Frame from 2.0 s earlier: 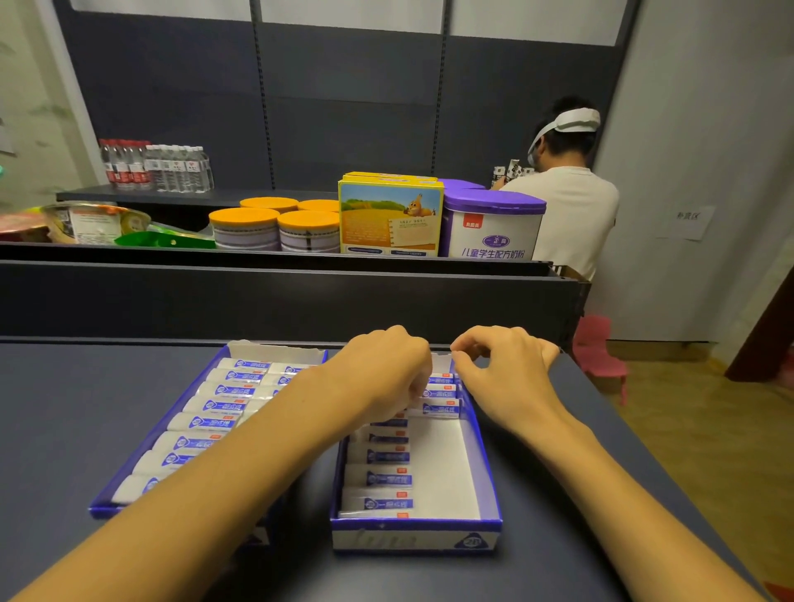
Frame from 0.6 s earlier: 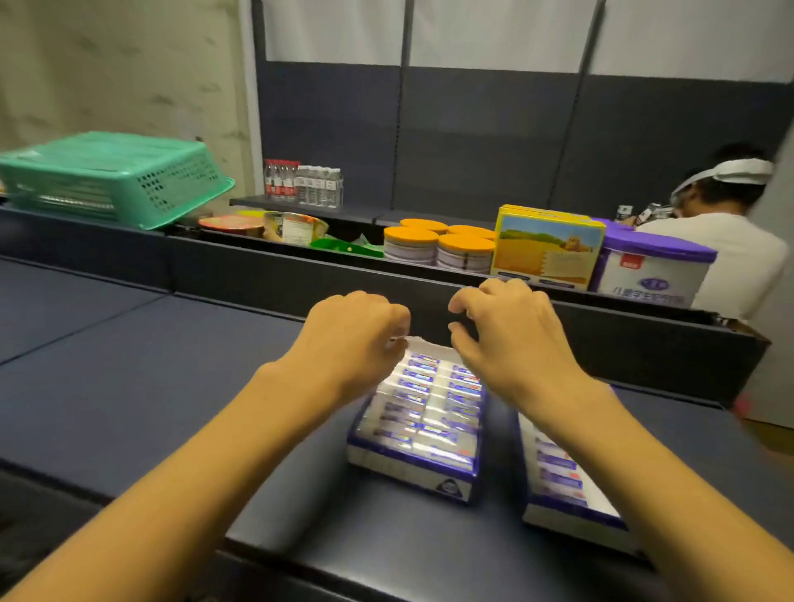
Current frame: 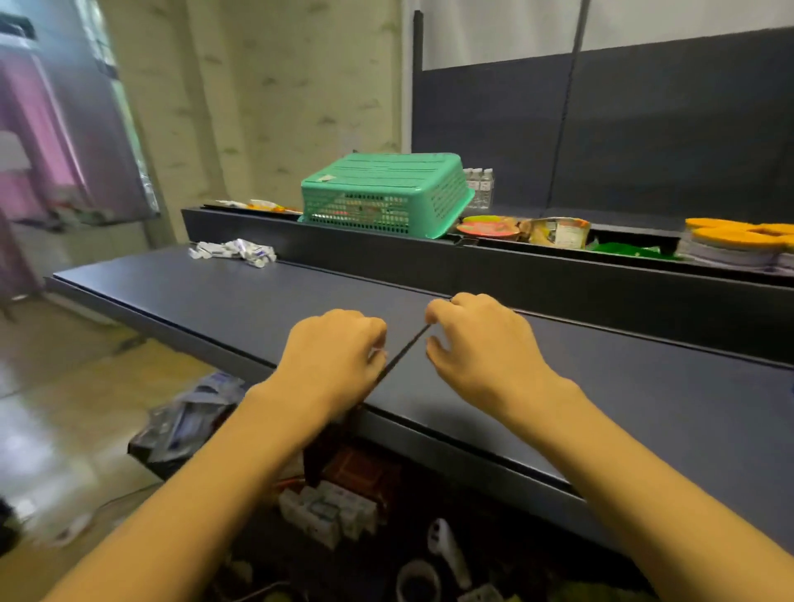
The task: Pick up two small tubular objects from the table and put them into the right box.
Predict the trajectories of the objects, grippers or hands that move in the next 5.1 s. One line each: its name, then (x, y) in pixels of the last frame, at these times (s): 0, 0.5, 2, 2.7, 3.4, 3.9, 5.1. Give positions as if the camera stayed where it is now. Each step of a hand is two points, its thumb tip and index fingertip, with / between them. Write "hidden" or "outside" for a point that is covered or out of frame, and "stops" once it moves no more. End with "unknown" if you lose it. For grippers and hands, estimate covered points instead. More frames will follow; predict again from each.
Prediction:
white glue stick with blue label: hidden hidden (183, 252) (181, 252) (201, 263) (251, 317) outside
white glue stick with blue label: hidden hidden hidden (185, 243) (197, 261) (246, 326) outside
left hand: (389, 342)/(380, 338) (228, 295)/(228, 292) (185, 248)/(187, 245) (183, 246)/(189, 245) (197, 270)/(201, 262) (251, 327)/(256, 316) outside
right hand: (433, 327)/(431, 316) (254, 280)/(258, 270) (195, 250)/(206, 252) (194, 246)/(195, 243) (214, 254)/(213, 250) (243, 335)/(266, 322) outside

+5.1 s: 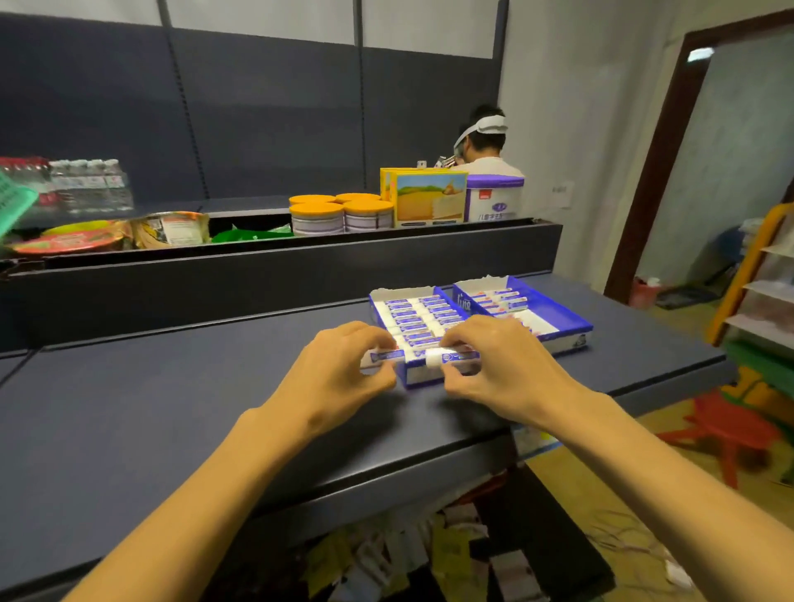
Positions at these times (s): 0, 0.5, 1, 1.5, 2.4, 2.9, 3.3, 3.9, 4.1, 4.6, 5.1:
white glue stick with blue label: (382, 357) (473, 303) (497, 282) (493, 289) (494, 294) (494, 296) (501, 291) (522, 288) (528, 287) (531, 305) (533, 316)
white glue stick with blue label: (452, 357) (556, 288) (568, 268) (564, 278) (549, 292) (547, 294) (563, 289) (577, 287) stops
left hand: (393, 371)/(394, 348) (484, 310)/(479, 292) (508, 282)/(503, 271) (501, 287)/(495, 277) (500, 291)/(494, 279) (500, 291)/(494, 279) (511, 287)/(504, 278) (532, 292)/(528, 277) (536, 290)/(533, 280) (542, 305)/(538, 296) (538, 312)/(534, 302)
right hand: (440, 369)/(440, 345) (522, 308)/(514, 290) (529, 290)/(523, 279) (517, 297)/(510, 287) (516, 306)/(507, 296) (518, 303)/(508, 294) (528, 290)/(515, 283) (537, 276)/(530, 274) stops

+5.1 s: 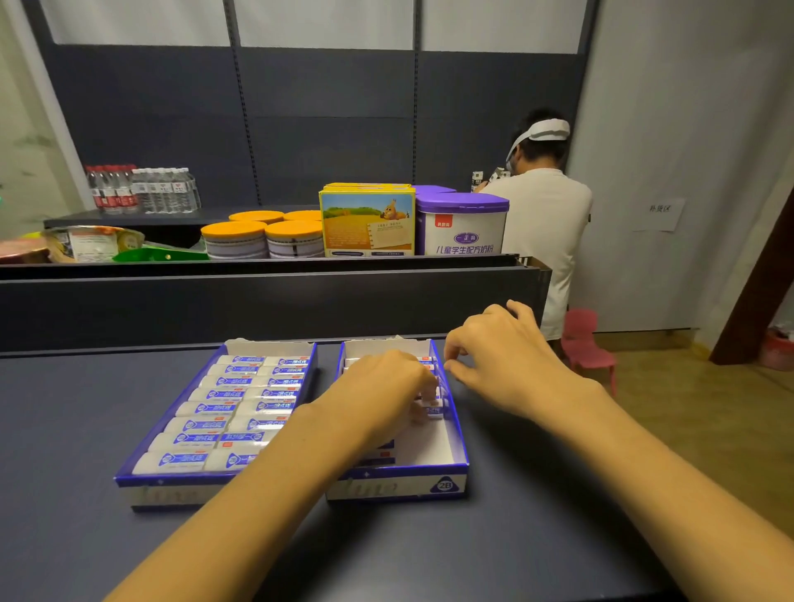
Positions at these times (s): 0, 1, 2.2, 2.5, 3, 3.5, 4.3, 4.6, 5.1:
left hand: (433, 408)/(440, 388) (405, 400)/(418, 383) outside outside outside outside outside outside outside
right hand: (438, 353)/(444, 347) (436, 342)/(438, 338) outside outside outside outside outside outside outside

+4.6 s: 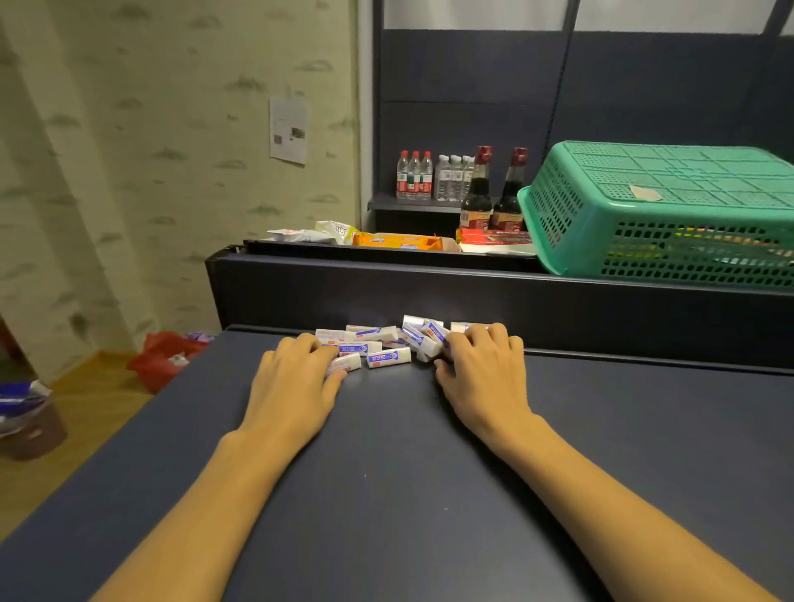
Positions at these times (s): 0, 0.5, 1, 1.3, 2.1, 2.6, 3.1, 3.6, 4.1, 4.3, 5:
white glue stick with blue label: (342, 364) (345, 372) (367, 370) (398, 372) outside outside outside outside outside outside outside
white glue stick with blue label: (437, 333) (438, 344) (437, 352) (477, 379) outside outside outside outside outside outside outside
left hand: (346, 360)/(340, 341) (347, 369)/(348, 354) (368, 373)/(372, 342) (399, 381)/(401, 358) outside outside outside outside outside outside outside
right hand: (446, 385)/(459, 372) (445, 348)/(458, 343) (443, 368)/(462, 365) (470, 387)/(482, 381) outside outside outside outside outside outside outside

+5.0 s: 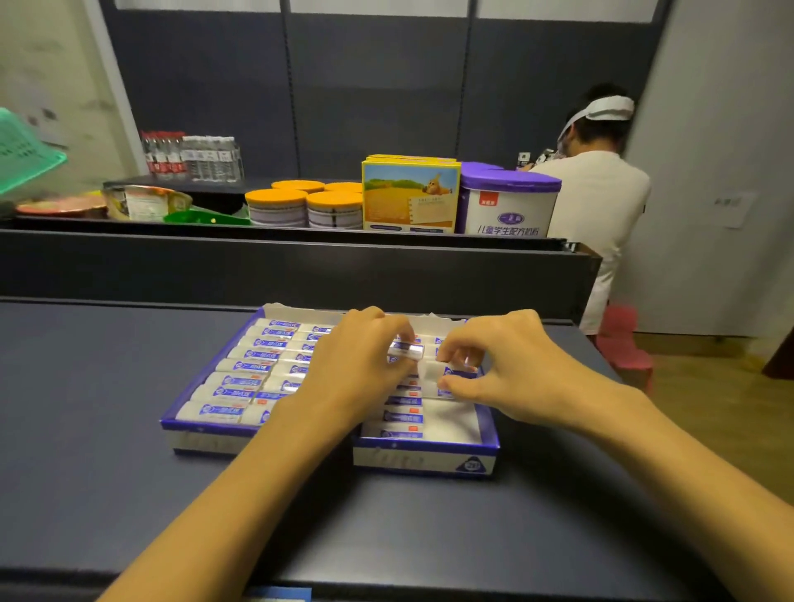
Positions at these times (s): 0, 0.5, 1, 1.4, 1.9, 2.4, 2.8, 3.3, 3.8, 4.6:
white glue stick with blue label: (404, 350) (404, 346) (403, 351) (402, 352) (410, 342) (430, 363) (456, 387) (457, 412) (456, 419) (456, 422)
white glue stick with blue label: (447, 386) (445, 394) (442, 398) (439, 402) (457, 403) stops
left hand: (420, 352)/(416, 335) (424, 356)/(413, 335) (422, 356)/(414, 333) (422, 356)/(413, 335) (435, 363)/(422, 329) (434, 372)/(450, 352) (453, 395)/(463, 370) (454, 410)/(473, 391) (437, 404)/(448, 392) (449, 410)/(442, 396)
right hand: (429, 378)/(433, 363) (432, 380)/(433, 365) (433, 385)/(433, 367) (432, 391)/(433, 374) (457, 322)/(455, 312) (481, 322)/(483, 317) (481, 328)/(483, 325) (480, 332)/(486, 325) stops

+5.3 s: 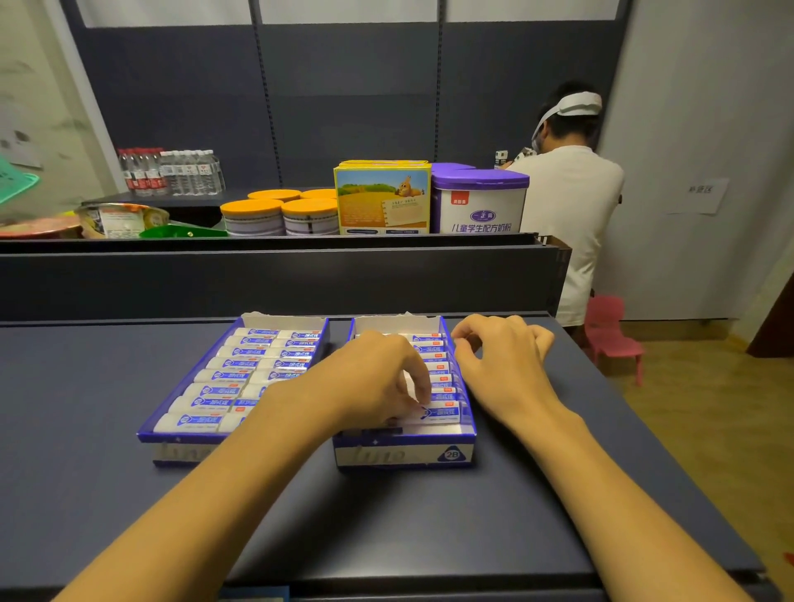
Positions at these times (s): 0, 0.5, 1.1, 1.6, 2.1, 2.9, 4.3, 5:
left hand: (427, 401)/(433, 389) (410, 393)/(429, 389) (407, 396)/(424, 387) (250, 351)/(267, 333) outside outside outside outside
right hand: (451, 329)/(457, 323) (453, 328)/(453, 324) (451, 330)/(457, 327) (294, 318)/(287, 299) outside outside outside outside

